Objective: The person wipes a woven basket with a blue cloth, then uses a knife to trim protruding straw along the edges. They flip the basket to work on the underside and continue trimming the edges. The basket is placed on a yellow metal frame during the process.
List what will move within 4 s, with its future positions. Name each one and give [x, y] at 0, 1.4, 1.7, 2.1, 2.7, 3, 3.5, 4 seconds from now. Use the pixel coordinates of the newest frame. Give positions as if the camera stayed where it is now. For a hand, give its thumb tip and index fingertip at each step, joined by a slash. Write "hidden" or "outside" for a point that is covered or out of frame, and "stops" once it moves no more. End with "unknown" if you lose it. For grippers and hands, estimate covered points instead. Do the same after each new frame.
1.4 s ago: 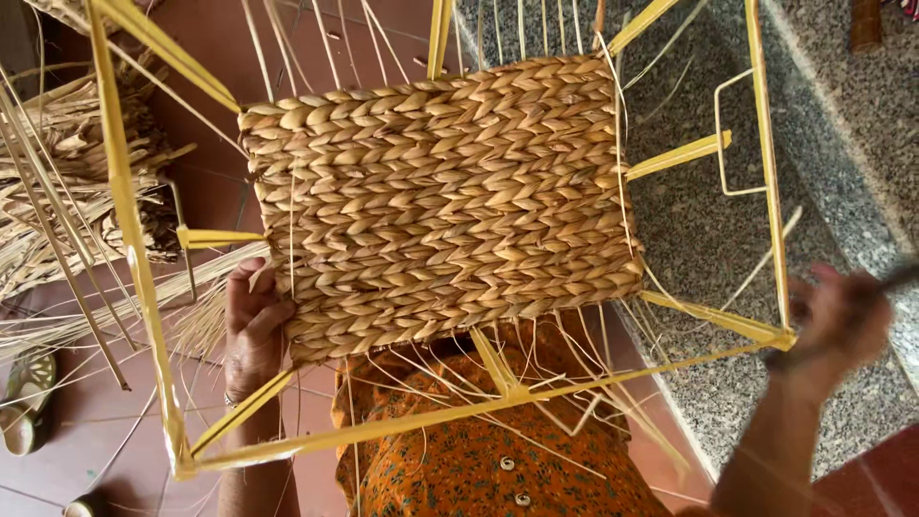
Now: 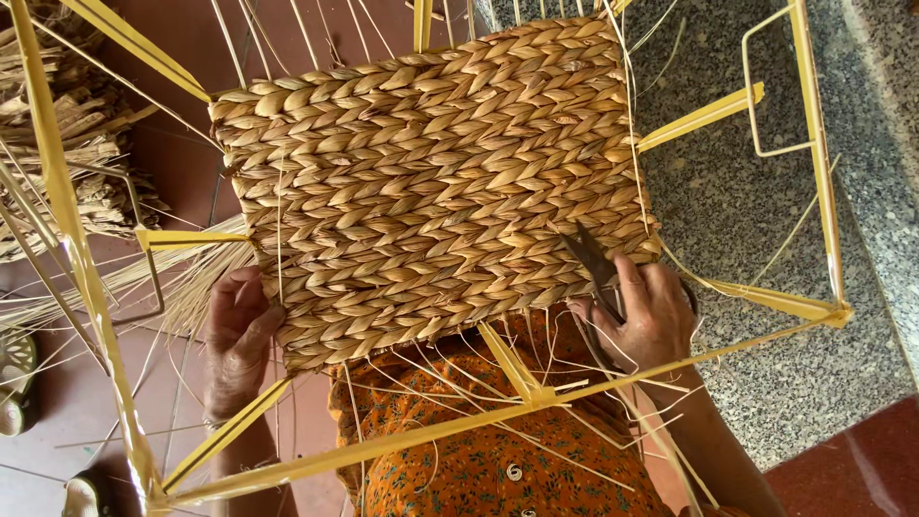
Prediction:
large dark metal scissors: [610, 284] [584, 279] [580, 272] [628, 279] [594, 273] [592, 270] [617, 243] [561, 158]
left hand: [277, 316]/[256, 277] [550, 219]/[546, 211] [548, 215]/[544, 208] [540, 192]/[542, 176] [557, 191]/[549, 189] [557, 200]/[553, 194] [422, 113]/[422, 114] [432, 111]/[431, 104]
right hand: [576, 306]/[616, 256] [573, 313]/[598, 256] [571, 303]/[594, 251] [637, 282]/[593, 260] [633, 238]/[551, 260] [626, 238]/[556, 259] [648, 243]/[581, 224] [532, 176]/[561, 126]

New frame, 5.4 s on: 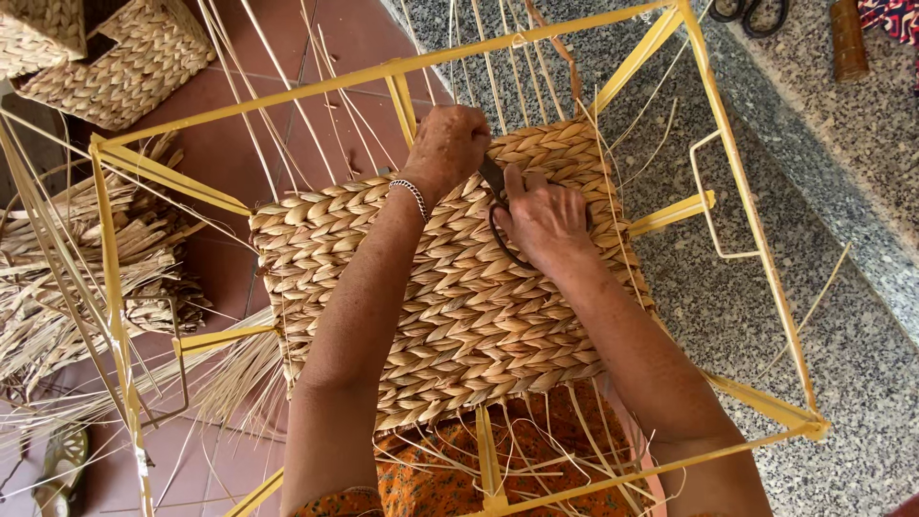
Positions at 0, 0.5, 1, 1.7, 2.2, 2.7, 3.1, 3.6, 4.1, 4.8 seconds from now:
woven straw basket on yellow metal frame: [452, 273] [453, 275] [477, 274] [474, 274] [473, 272] [474, 273] [476, 270] [471, 271] stops
large dark metal scissors: [507, 205] [507, 198] [559, 210] [451, 272] [411, 269] [422, 268] [436, 266] [423, 298] [429, 307] [392, 323]
left hand: [480, 131]/[485, 138] [486, 137]/[484, 140] [370, 161]/[381, 150] [371, 250]/[367, 244] [352, 249]/[349, 245] [285, 241]/[291, 237] [343, 257]/[342, 256] [328, 262]/[326, 265] [342, 322]/[343, 329] [323, 321]/[323, 323]
right hand: [498, 211]/[515, 171] [497, 205]/[514, 169] [528, 226]/[550, 192] [463, 295]/[445, 242] [424, 293]/[405, 244] [422, 280]/[411, 243] [446, 294]/[425, 241] [444, 323]/[413, 275] [452, 337]/[418, 291] [407, 339]/[376, 305]

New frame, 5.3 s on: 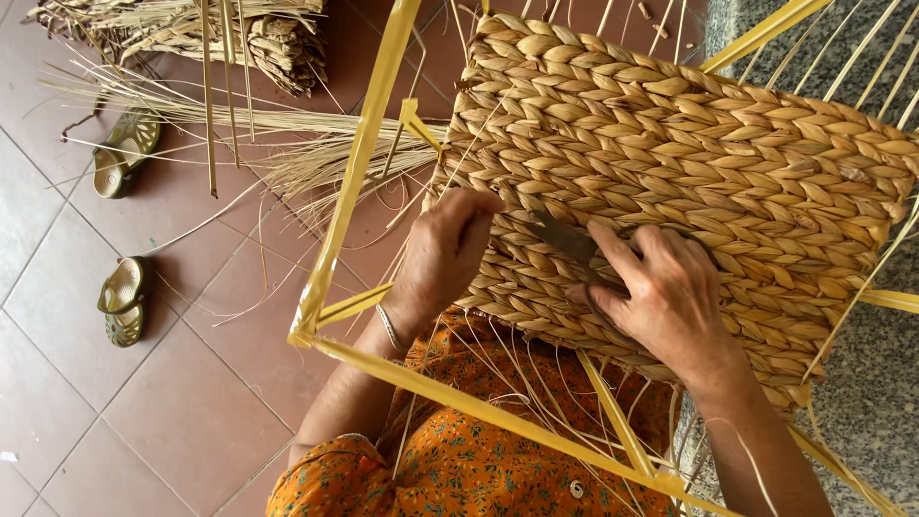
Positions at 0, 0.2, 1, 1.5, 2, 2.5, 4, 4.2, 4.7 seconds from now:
woven straw basket on yellow metal frame: [672, 208] [674, 207] [673, 206] [678, 205] [656, 196] [644, 191] [630, 191] [632, 195] [624, 180]
large dark metal scissors: [592, 258] [597, 272] [548, 265] [529, 256] [577, 210] [567, 124] [520, 119] [520, 126] [674, 180]
left hand: [483, 213]/[491, 207] [488, 240]/[492, 231] [478, 227]/[474, 219] [474, 229]/[471, 221] [452, 315]/[459, 311] [310, 203]/[311, 217] [462, 93]/[456, 84] [442, 70]/[443, 70] [361, 139]/[357, 130]
right hand: [590, 292]/[598, 229] [590, 316]/[602, 250] [549, 304]/[548, 243] [529, 289]/[527, 234] [565, 237]/[585, 180] [569, 166]/[578, 95] [528, 162]/[528, 90] [530, 159]/[532, 96] [648, 201]/[678, 148]

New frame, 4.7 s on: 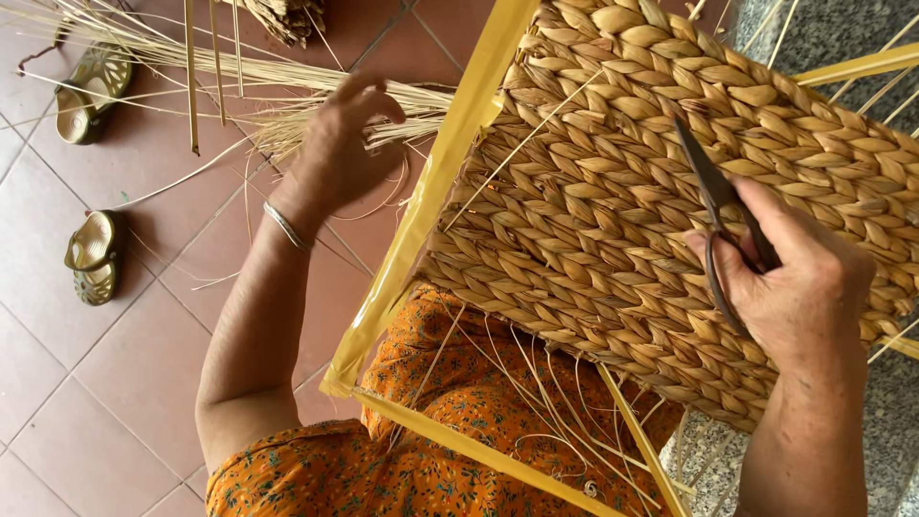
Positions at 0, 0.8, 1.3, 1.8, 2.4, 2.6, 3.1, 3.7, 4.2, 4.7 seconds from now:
woven straw basket on yellow metal frame: [668, 208] [707, 237] [709, 250] [713, 241] [708, 232] [700, 231] [702, 233] [697, 239] [721, 238] [716, 256]
large dark metal scissors: [722, 215] [713, 364] [696, 394] [677, 374] [698, 383] [683, 385] [663, 371] [662, 365] [679, 377] [675, 343]
left hand: [389, 130]/[387, 121] [436, 202]/[438, 215] [506, 439]/[521, 413] [627, 325]/[637, 318] [615, 287]/[634, 293] [615, 316]/[623, 321] [611, 326]/[624, 323] [613, 328]/[622, 321] [551, 249]/[551, 243] [559, 280]/[553, 287]
right hand: [691, 234]/[732, 183] [681, 376]/[729, 336] [680, 426]/[718, 379] [667, 409]/[694, 361] [687, 413]/[716, 368] [679, 422]/[701, 372] [659, 408]/[678, 359] [653, 403]/[671, 351] [677, 413]/[682, 356] [653, 378]/[678, 316]

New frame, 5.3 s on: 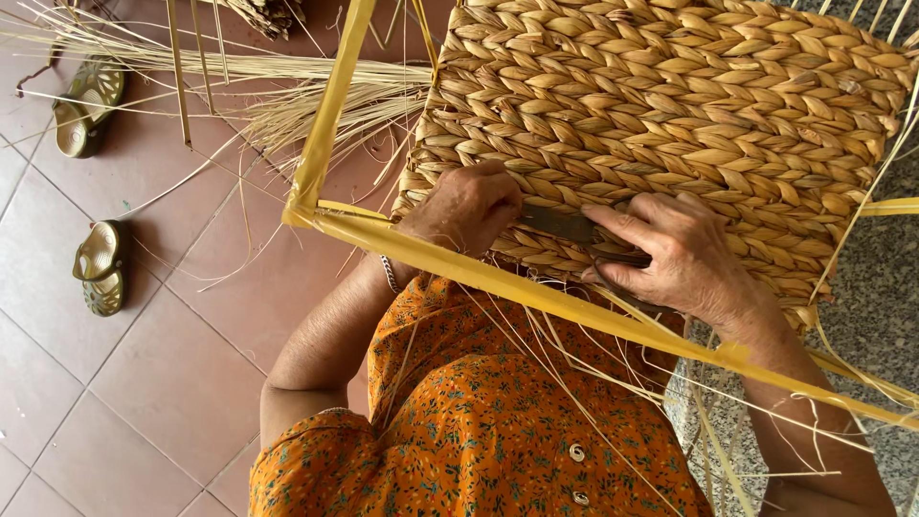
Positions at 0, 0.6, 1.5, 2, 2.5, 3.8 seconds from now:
woven straw basket on yellow metal frame: [653, 146] [660, 147] [651, 131] [663, 131] [645, 159] [676, 144]
large dark metal scissors: [592, 233] [571, 238] [623, 275] [611, 277] [772, 313] [807, 475]
left hand: [515, 209]/[511, 206] [492, 187]/[491, 178] [535, 273]/[531, 262] [544, 261]/[539, 248] [495, 234]/[506, 226] [672, 261]/[678, 261]
right hand: [597, 277]/[589, 210] [574, 276]/[563, 212] [633, 314]/[622, 259] [614, 311]/[596, 255] [717, 310]/[753, 271] [796, 479]/[780, 431]

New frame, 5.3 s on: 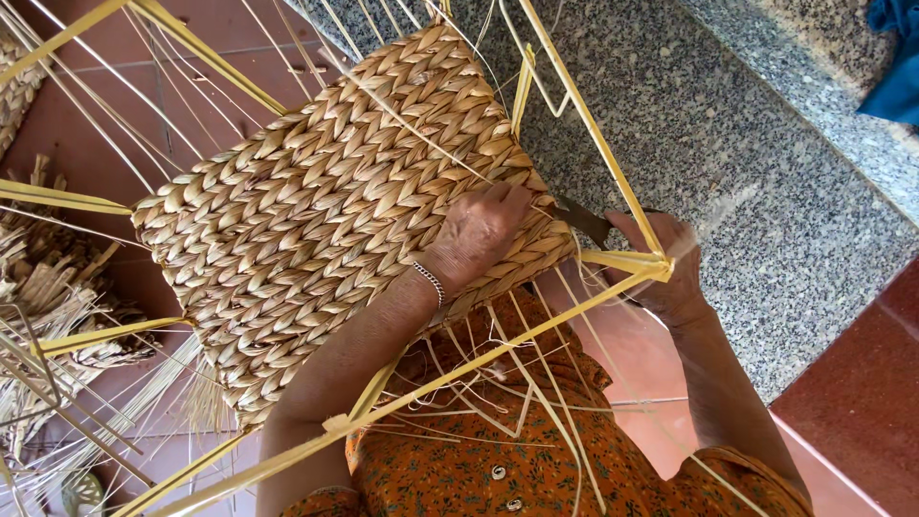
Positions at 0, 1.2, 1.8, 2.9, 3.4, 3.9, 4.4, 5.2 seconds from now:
woven straw basket on yellow metal frame: [356, 218] [366, 238] [363, 258] [182, 30] [3, 144] [147, 193] [188, 210] [32, 201]
large dark metal scissors: [603, 230] hidden [209, 392] [209, 392] [209, 392] [209, 392] hidden hidden
left hand: [515, 205]/[514, 205] [506, 254]/[512, 241] [334, 413]/[341, 376] [25, 302]/outside [170, 268]/[46, 260] [182, 309]/[181, 310] [228, 361]/[193, 351] [21, 447]/[27, 390]
right hand: [601, 260]/[610, 220] [640, 221]/[657, 208] [538, 147]/[505, 146] outside [155, 241]/[135, 188] [234, 224]/[210, 218] [202, 33]/outside outside

